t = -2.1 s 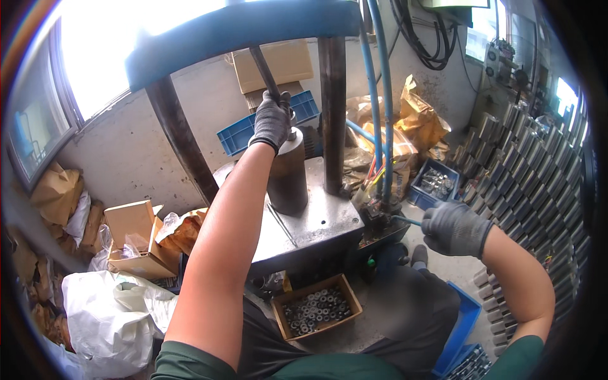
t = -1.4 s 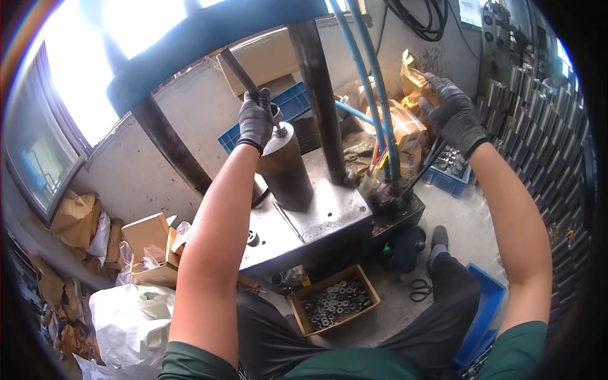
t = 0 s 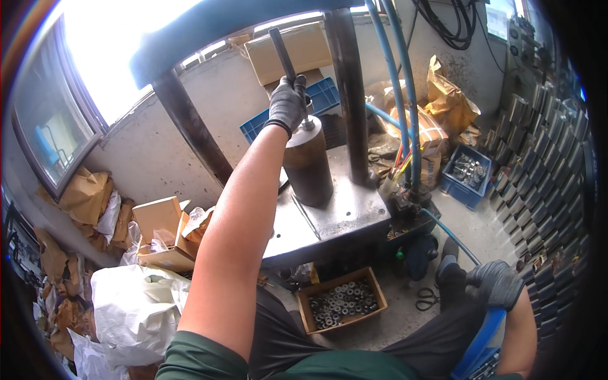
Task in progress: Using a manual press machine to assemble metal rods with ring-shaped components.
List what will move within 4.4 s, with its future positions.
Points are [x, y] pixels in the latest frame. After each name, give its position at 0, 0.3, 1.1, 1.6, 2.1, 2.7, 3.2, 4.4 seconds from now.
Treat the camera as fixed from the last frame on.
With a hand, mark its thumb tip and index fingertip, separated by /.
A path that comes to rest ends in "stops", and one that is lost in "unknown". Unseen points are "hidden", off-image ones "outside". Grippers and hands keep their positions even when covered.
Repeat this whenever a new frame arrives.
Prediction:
blue press lever with ball knob: [454, 237] [454, 237] [454, 231] [459, 195] [453, 220] [455, 232] [453, 229] [460, 191]
dark metal sleeve tube: [283, 56] [285, 57] [283, 56] [286, 57] [286, 58] [287, 57] [288, 58] [323, 97]
left hand: [304, 76]/[300, 82] [304, 76]/[301, 82] [302, 76]/[299, 82] [304, 77]/[299, 84] [305, 77]/[298, 85] [305, 78]/[301, 84] [306, 79]/[301, 86] [321, 114]/[317, 108]
right hand: [470, 289]/[471, 282] [466, 290]/[471, 285] [473, 274]/[471, 265] [482, 143]/[481, 129] [483, 240]/[477, 225] [475, 276]/[471, 267] [475, 276]/[472, 265] [479, 139]/[478, 131]

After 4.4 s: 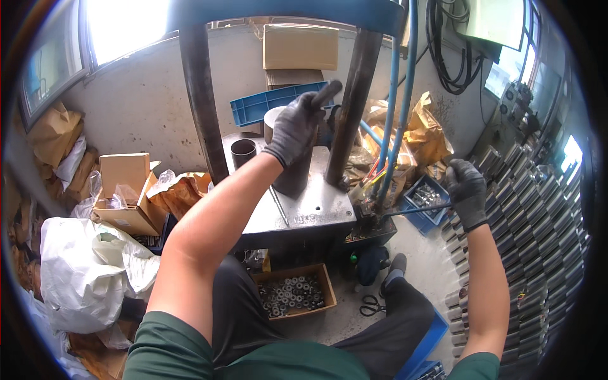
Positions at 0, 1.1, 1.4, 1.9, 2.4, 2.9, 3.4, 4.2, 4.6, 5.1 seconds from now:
blue press lever with ball knob: [423, 209] [423, 232] stops
dark metal sleeve tube: [324, 95] [293, 209] stops
steel shaft with fitted rotor and bearings: hidden [310, 267] [298, 269] [319, 255] [444, 294] outside outside hidden hidden hidden
left hand: [320, 110]/[317, 103] [311, 247]/[318, 263] [314, 268]/[312, 272] [298, 268]/[308, 259] [300, 287]/[309, 283] [295, 295]/[303, 290] [294, 298]/[301, 293] [309, 307]/[309, 296] [318, 303]/[316, 294] [326, 281]/[327, 266]
right hand: [451, 169]/[452, 163] [340, 279]/[333, 277] [317, 276]/[302, 276] [337, 262]/[322, 274] [436, 305]/[437, 294] outside outside outside/[426, 376] [442, 364]/[448, 361] [379, 272]/[372, 269]

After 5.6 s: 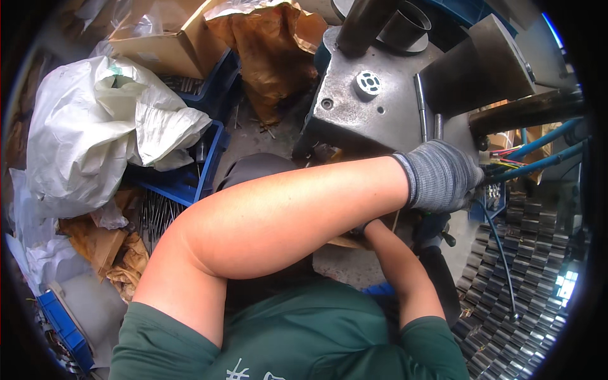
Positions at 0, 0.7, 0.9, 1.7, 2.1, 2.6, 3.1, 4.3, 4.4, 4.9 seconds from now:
slim steel shaft: [422, 109] [422, 109] [422, 109] [422, 109] [422, 109] [422, 112] [414, 122] [442, 177] [443, 209] [436, 225]
left hand: [465, 199]/[456, 183] [436, 233]/[436, 226] [431, 233]/[434, 228] [422, 243]/[430, 236] [423, 248]/[422, 237] [433, 166]/[432, 155] [412, 155]/[418, 151] [433, 208]/[427, 198] [428, 234]/[421, 222] [416, 243]/[413, 226]

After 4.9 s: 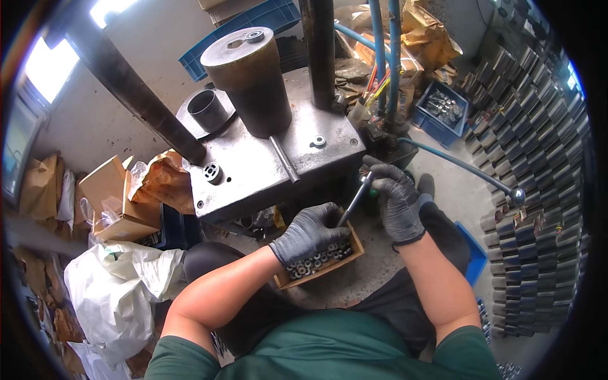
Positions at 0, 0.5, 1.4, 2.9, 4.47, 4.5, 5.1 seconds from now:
slim steel shaft: [353, 205] [352, 203] [352, 206] [196, 149] [294, 209] [300, 211] [310, 208]
perforated cylindrical rotor: [213, 173] [213, 173] [213, 173] [213, 173] hidden hidden [324, 233]
small steel ring bearing: [367, 177] [361, 183] [355, 192] [196, 150] [294, 209] [301, 212] [301, 193]
left hand: [348, 233]/[339, 222] [347, 233]/[340, 222] [347, 235]/[348, 225] [209, 159]/[204, 152] [308, 230]/[307, 219] [313, 232]/[313, 221] [313, 208]/[322, 210]
right hand: [376, 180]/[372, 163] [364, 176]/[355, 175] [362, 182]/[346, 179] [351, 215]/[343, 207] [351, 237]/[344, 225] [352, 236]/[345, 224] [354, 241]/[362, 237]

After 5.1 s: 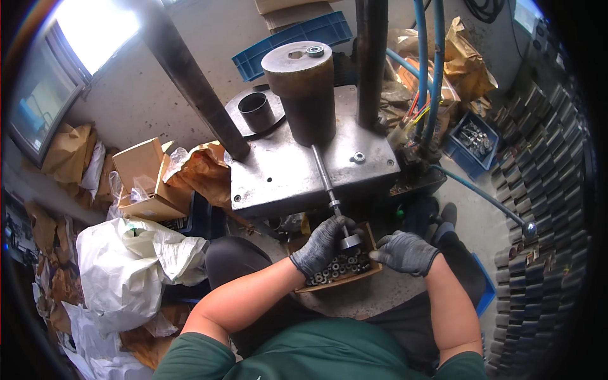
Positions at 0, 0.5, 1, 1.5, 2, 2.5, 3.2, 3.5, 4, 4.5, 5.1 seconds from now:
blue press lever with ball knob: [485, 195] [485, 195] [485, 195] [485, 195] [485, 195] [468, 188] [465, 211] [465, 208] [465, 204] [484, 153] [466, 205]
dark metal sleeve tube: [321, 167] [319, 151] [241, 34] outside outside outside outside outside outside outside outside
slim steel shaft: [340, 218] [331, 210] [273, 67] [278, 41] [290, 35] [299, 28] [302, 26] [302, 26] [302, 27] hidden hidden
perforated cylindrical rotor: [351, 243] [340, 233] [284, 75] [289, 58] hidden hidden hidden hidden hidden [309, 53] [305, 54]
small steel ring bearing: [334, 203] [327, 197] [266, 56] [276, 31] [288, 24] [298, 19] [300, 17] [300, 15] [302, 20] hidden hidden
left hand: [344, 219]/[351, 223] [340, 215]/[343, 212] [283, 63]/[279, 53] [287, 38]/[285, 38] [300, 37]/[295, 36] [309, 29]/[303, 30] [309, 27]/[303, 28] [310, 27]/[303, 27] [310, 27]/[302, 27] [300, 22]/[289, 25] [293, 20]/[300, 21]
right hand: [375, 256]/[383, 254] [380, 257]/[381, 252] [374, 259]/[369, 250] [369, 260]/[368, 252] [384, 261]/[381, 251] [494, 234]/[492, 217] [469, 267]/[482, 267] [474, 264]/[484, 266] [480, 258]/[482, 249] [521, 106]/[517, 97] [480, 262]/[478, 252]

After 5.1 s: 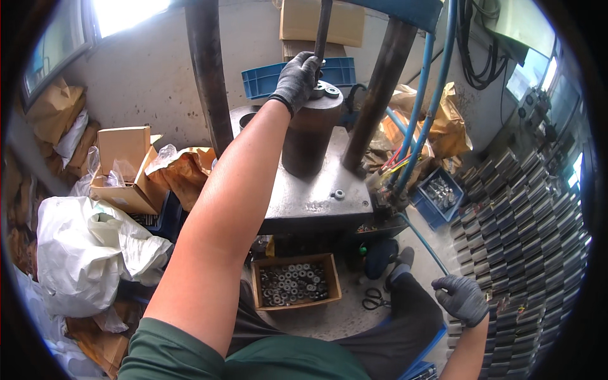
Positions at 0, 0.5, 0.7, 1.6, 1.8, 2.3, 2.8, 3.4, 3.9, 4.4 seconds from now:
blue press lever with ball knob: [427, 247] [429, 244] [428, 245] [438, 231] [445, 206] [443, 194] [443, 196] [429, 230] [448, 237] hidden
small steel ring bearing: [338, 195] [338, 195] [338, 195] [338, 195] [338, 195] [338, 195] [338, 195] [338, 195] [339, 199] [339, 89]
left hand: [317, 57]/[321, 60] [315, 60]/[320, 63] [314, 61]/[320, 64] [309, 59]/[317, 59] [310, 59]/[316, 59] [298, 55]/[302, 52] [328, 62]/[319, 64] [328, 60]/[320, 63] [334, 62]/[325, 63] [334, 61]/[325, 64]
right hand: [437, 294]/[435, 286] [443, 287]/[441, 280] [441, 290]/[439, 284] [472, 230]/[471, 221] [486, 161]/[486, 157] [475, 136]/[479, 143] [484, 151]/[483, 132] [447, 251]/[443, 234] [342, 197]/[344, 193] [341, 93]/[344, 83]

